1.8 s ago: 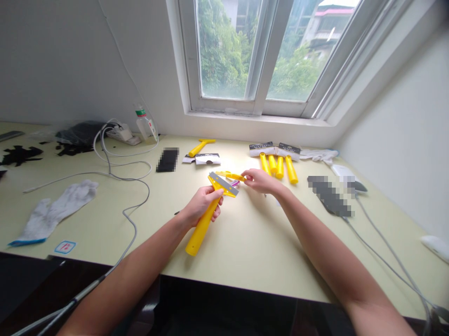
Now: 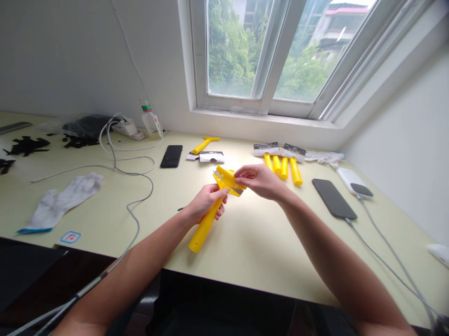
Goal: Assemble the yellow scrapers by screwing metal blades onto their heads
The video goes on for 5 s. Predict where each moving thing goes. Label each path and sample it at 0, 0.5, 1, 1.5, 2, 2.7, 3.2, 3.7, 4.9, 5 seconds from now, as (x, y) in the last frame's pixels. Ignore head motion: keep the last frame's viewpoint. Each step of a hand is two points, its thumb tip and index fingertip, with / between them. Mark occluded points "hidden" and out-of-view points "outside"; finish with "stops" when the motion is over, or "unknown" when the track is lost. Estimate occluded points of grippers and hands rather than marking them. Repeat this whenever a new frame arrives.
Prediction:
yellow scraper with metal blade: (212, 210) (212, 210) (212, 211) (211, 211) (212, 211) (203, 202) (206, 203) (207, 203) (209, 215) (208, 215)
yellow blade clamp plate: (228, 177) (228, 183) (225, 183) (226, 182) (227, 182) (209, 171) (211, 173) (213, 172) (230, 188) (230, 187)
left hand: (231, 189)/(226, 194) (228, 182)/(227, 192) (228, 183)/(226, 191) (229, 184)/(227, 194) (229, 185)/(226, 197) (211, 169)/(212, 180) (215, 172)/(216, 184) (217, 173)/(217, 185) (232, 188)/(229, 203) (232, 188)/(229, 204)
right hand: (237, 181)/(235, 181) (234, 184)/(232, 184) (230, 183)/(230, 181) (231, 182)/(230, 186) (232, 180)/(230, 184) (229, 201)/(227, 203) (222, 212)/(220, 215) (227, 197)/(228, 193) (222, 181)/(222, 178) (224, 179)/(223, 181)

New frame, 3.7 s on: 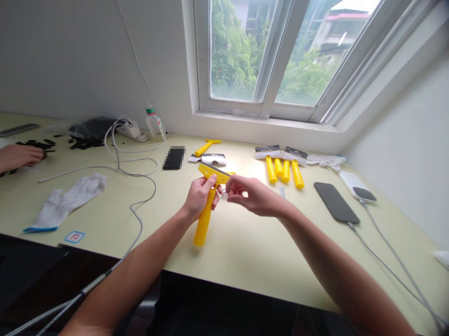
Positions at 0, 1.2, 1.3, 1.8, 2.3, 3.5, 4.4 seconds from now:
yellow scraper with metal blade: (208, 205) (210, 217) (209, 217) (215, 205) (220, 198) (213, 207) (211, 209)
yellow blade clamp plate: (214, 175) (231, 191) (231, 190) (235, 190) (236, 187) (230, 175) hidden
left hand: (218, 175)/(218, 187) (233, 190)/(230, 205) (233, 190)/(229, 206) (233, 192)/(231, 187) (228, 199)/(233, 178) (231, 191)/(229, 189) (224, 198)/(225, 195)
right hand: (228, 199)/(229, 196) (222, 183)/(223, 180) (224, 182)/(224, 183) (229, 184)/(239, 188) (230, 181)/(237, 186) (274, 195)/(268, 192) (261, 186)/(258, 183)

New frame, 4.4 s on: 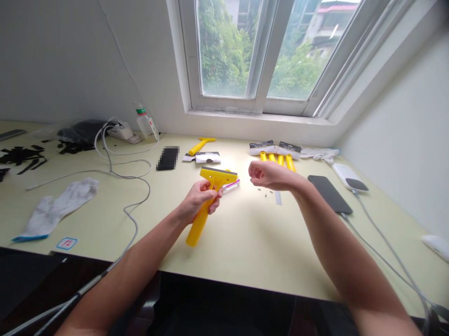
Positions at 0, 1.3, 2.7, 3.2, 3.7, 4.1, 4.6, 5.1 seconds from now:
purple-handled screwdriver: (227, 188) (227, 188) (235, 180) (285, 151) (274, 152) (276, 151) (277, 151) (277, 159)
left hand: (218, 196)/(219, 193) (218, 193)/(219, 189) (209, 179)/(208, 181) (212, 180)/(211, 183) stops
right hand: (255, 182)/(252, 179) (230, 179)/(229, 182) (240, 184)/(234, 171) (311, 138)/(315, 136) (296, 142)/(300, 139) (302, 138)/(305, 135) (301, 142)/(304, 137) (287, 151)/(300, 142)

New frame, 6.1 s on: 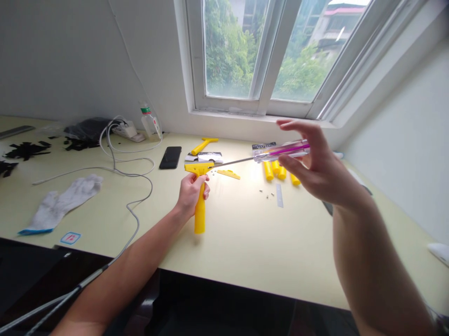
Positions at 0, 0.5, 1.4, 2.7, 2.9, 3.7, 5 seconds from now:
purple-handled screwdriver: (265, 154) (264, 155) (269, 157) (262, 156) (264, 157) (266, 161) (239, 163)
right hand: (281, 156)/(281, 135) (279, 154)/(279, 133) (282, 149)/(283, 133) (274, 153)/(279, 139) (274, 151)/(277, 140) (277, 149)/(278, 145) (229, 175)/(228, 173)

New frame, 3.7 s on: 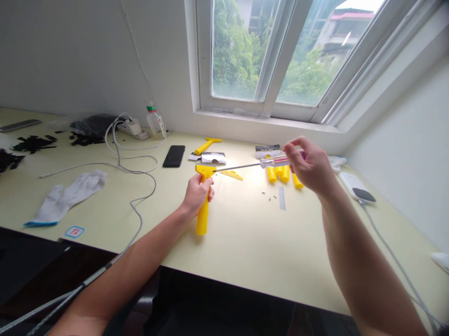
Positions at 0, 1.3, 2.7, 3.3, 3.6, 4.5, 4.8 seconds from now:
purple-handled screwdriver: (269, 162) (248, 175) stops
left hand: (213, 180)/(209, 180) (215, 178)/(211, 179) (209, 169)/(199, 174) (206, 167)/(196, 177) (207, 168)/(197, 177) stops
right hand: (281, 151)/(281, 147) (230, 175)/(229, 174) (229, 157)/(227, 159) (213, 168)/(213, 170) (214, 166)/(213, 164) (215, 171)/(214, 173) (215, 169)/(214, 171)

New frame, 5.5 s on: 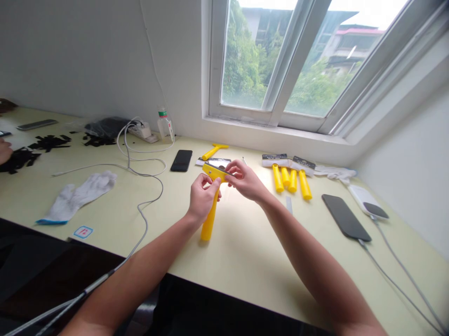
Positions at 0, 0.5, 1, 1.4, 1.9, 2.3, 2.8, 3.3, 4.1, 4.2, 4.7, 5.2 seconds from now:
yellow scraper with metal blade: (211, 205) (217, 195) (220, 211) (224, 213) (231, 222) (230, 223) (228, 222) (232, 226) (231, 226) (230, 226) (226, 215) (221, 210)
purple-handled screwdriver: hidden hidden (258, 184) (258, 184) (258, 184) (258, 184) (258, 184) (258, 184) (258, 184) (258, 184) (255, 181) (297, 160)
left hand: (221, 178)/(211, 184) (226, 188)/(232, 183) (234, 189)/(234, 184) (240, 194)/(240, 187) (247, 206)/(252, 201) (247, 208)/(253, 202) (246, 210)/(252, 202) (251, 219)/(253, 205) (252, 221)/(257, 206) (252, 218)/(257, 203) (243, 201)/(244, 188) (238, 193)/(237, 182)
right hand: (224, 177)/(227, 173) (237, 172)/(236, 172) (274, 202)/(272, 202) (266, 200)/(265, 203) (258, 206)/(258, 207) (259, 207)/(259, 208) (255, 204)/(262, 205) (257, 206)/(258, 202) (256, 208)/(256, 205) (256, 206)/(254, 202) (256, 187)/(258, 181) (311, 149)/(310, 148)

